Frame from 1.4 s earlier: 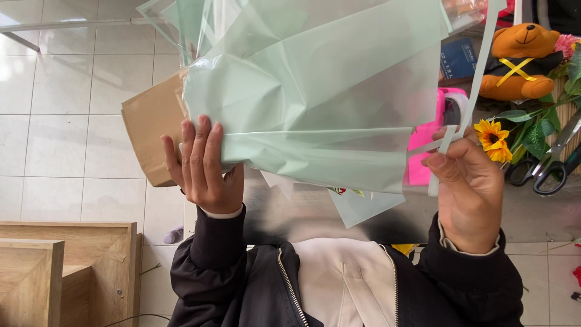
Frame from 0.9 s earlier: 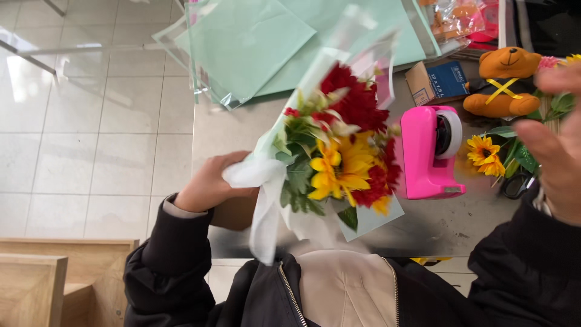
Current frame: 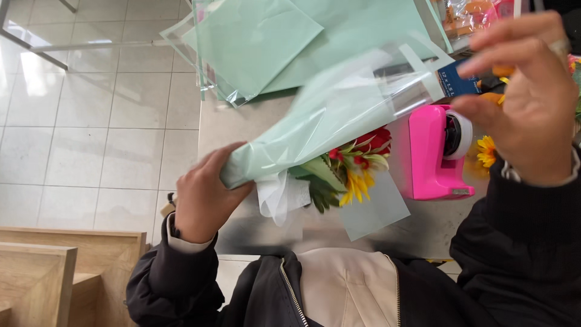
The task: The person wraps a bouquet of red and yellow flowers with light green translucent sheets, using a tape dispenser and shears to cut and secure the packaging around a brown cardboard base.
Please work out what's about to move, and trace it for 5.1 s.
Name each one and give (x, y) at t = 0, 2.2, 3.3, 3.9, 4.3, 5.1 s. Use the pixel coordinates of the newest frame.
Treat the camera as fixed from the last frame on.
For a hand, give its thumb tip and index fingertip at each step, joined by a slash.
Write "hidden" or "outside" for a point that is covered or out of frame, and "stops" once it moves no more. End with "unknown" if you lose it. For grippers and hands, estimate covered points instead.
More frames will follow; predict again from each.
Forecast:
red and yellow flower bouquet on cardboard base: (313, 150) (263, 123) (256, 162) stops
light green translucent wrapping sheet: (374, 200) (374, 200) (354, 172) (358, 170) (341, 181) (364, 174)
left hand: (254, 187)/(244, 150) (246, 160)/(242, 145) (252, 208)/(228, 210) (323, 222)/(321, 201) (345, 211)/(336, 190) (377, 191)/(371, 181)
right hand: (453, 106)/(465, 68) (487, 130)/(499, 120) (379, 196)/(398, 175) (397, 196)/(394, 189) (349, 215)/(351, 205) (409, 197)/(414, 198)

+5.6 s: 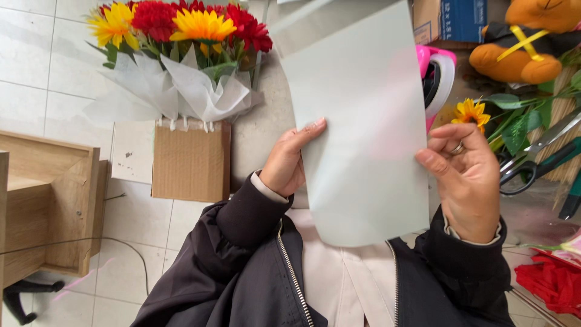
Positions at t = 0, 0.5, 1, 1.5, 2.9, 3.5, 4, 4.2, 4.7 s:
light green translucent wrapping sheet: (359, 123) (308, 91) (278, 86) (293, 95) (321, 92) (321, 103) (322, 103) (320, 103) (313, 93)
left hand: (324, 127)/(333, 129) (300, 110)/(311, 117) (313, 116)/(313, 111) (319, 114)/(320, 116) (328, 136)/(323, 148) (322, 137)/(289, 147) (322, 138)/(299, 151) (322, 139)/(294, 152) (316, 133)/(312, 146)
right hand: (422, 156)/(439, 139) (365, 138)/(376, 109) (314, 156)/(335, 123) (312, 167)/(321, 165) (322, 158)/(328, 155) (424, 152)/(425, 154) (430, 166)/(424, 170) (425, 171)/(418, 169) (383, 183)/(378, 185)

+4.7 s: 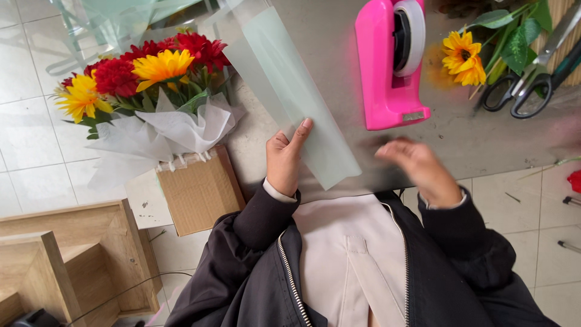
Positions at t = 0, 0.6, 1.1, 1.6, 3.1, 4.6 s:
red and yellow flower bouquet on cardboard base: (162, 111) (162, 111) (162, 111) (162, 111) (230, 125) (238, 125)
light green translucent wrapping sheet: (286, 93) (267, 88) (262, 84) (263, 82) (311, 87) (314, 92)
left hand: (305, 128)/(306, 141) (309, 119)/(316, 120) (310, 120)/(317, 118) (306, 123)/(313, 121) (281, 185)/(210, 170) (294, 180)/(219, 168)
right hand: (386, 154)/(383, 157) (319, 147)/(316, 133) (312, 145)/(326, 113) (319, 143)/(348, 131) (293, 146)/(300, 136) (291, 166)/(300, 175)

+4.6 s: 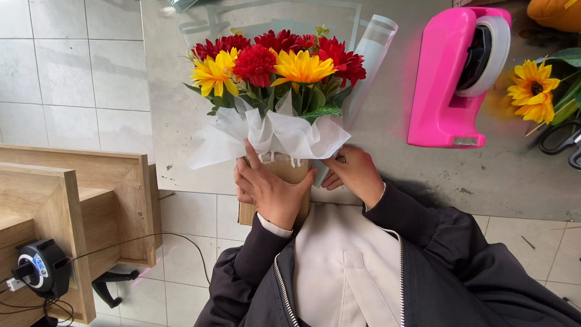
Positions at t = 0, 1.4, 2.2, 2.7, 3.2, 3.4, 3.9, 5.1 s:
light green translucent wrapping sheet: (359, 91) (365, 72) (372, 56) (373, 57) (377, 60) (376, 59) (376, 58) (379, 55)
left hand: (317, 176)/(247, 148) (317, 166)/(256, 148) (317, 166)/(257, 147) (323, 171)/(256, 147) (323, 173)/(255, 148) (318, 167)/(252, 148) (335, 174)/(257, 145) (329, 170)/(261, 145)
right hand: (318, 162)/(323, 172) (318, 168)/(317, 158) (320, 167)/(318, 151) (320, 166)/(319, 155) (320, 165)/(324, 168) (318, 167)/(324, 172) (320, 162)/(325, 164) (313, 163)/(316, 146)

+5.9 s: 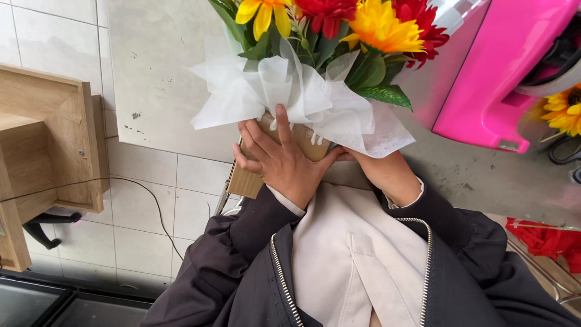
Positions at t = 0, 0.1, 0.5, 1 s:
light green translucent wrapping sheet: (454, 23) (455, 13) (459, 9) (452, 5)
left hand: (349, 149)/(278, 109) (348, 147)/(279, 107) (343, 139)/(279, 104) (339, 141)/(281, 100)

